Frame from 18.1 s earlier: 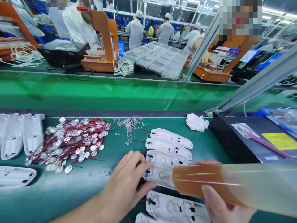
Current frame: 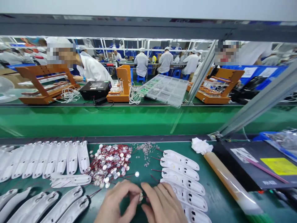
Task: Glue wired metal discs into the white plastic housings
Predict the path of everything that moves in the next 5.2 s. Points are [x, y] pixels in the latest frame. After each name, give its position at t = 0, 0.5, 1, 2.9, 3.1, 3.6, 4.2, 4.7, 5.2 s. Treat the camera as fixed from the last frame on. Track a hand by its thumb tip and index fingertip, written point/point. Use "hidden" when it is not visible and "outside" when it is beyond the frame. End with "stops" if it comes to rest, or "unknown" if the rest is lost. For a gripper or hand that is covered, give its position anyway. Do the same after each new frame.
wired metal disc: [141, 197] [163, 172] [176, 158] hidden hidden hidden hidden hidden hidden
wired metal disc: [137, 174] [137, 174] [137, 175] [182, 170] [176, 167] [178, 166] hidden hidden hidden
wired metal disc: hidden hidden hidden hidden hidden hidden [125, 174] [150, 195] [169, 185]
left hand: [136, 192]/[140, 198] [142, 190]/[147, 186] [133, 174]/[137, 175] [126, 169]/[128, 168] [125, 170]/[128, 168] [127, 169]/[129, 166] [123, 169]/[125, 170] [144, 201]/[153, 199] [135, 169]/[139, 167]
right hand: [148, 198]/[142, 186] [173, 196]/[170, 200] [181, 155]/[180, 159] [190, 170]/[188, 174] [184, 167]/[182, 171] [181, 165]/[179, 167] [181, 165]/[174, 169] [156, 194]/[149, 182] [176, 186]/[175, 186]

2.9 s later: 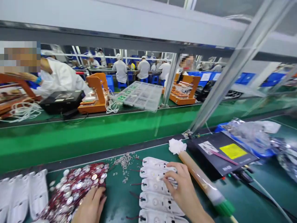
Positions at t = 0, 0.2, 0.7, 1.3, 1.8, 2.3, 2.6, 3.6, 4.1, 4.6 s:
wired metal disc: [159, 178] [154, 176] [157, 174] hidden hidden hidden [154, 174] stops
wired metal disc: hidden hidden hidden [95, 203] outside [145, 201] [155, 188] [155, 187] [153, 188] [153, 188]
wired metal disc: hidden hidden hidden [109, 185] [109, 185] hidden hidden [112, 181] [131, 218] [141, 211]
left hand: [100, 194]/[104, 191] [98, 197]/[103, 192] [97, 196]/[102, 190] [91, 199]/[95, 197] outside [109, 192]/[115, 188] [108, 182]/[111, 188] [107, 187]/[113, 182] [127, 214]/[129, 217] [106, 187]/[111, 185]
right hand: [166, 176]/[165, 181] [162, 173]/[161, 179] [160, 172]/[158, 175] [159, 172]/[153, 178] [127, 220]/[119, 207] [152, 199]/[151, 199] [163, 184]/[162, 189] [163, 186]/[154, 188] [138, 218]/[132, 205] unknown

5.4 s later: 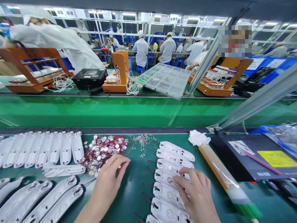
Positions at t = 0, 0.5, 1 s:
wired metal disc: [129, 160] [152, 194] [175, 189]
left hand: [127, 163]/[129, 162] [148, 192]/[152, 193] [120, 165]/[124, 166]
right hand: [178, 179]/[173, 179] [162, 199]/[159, 184] [184, 192]/[183, 189]

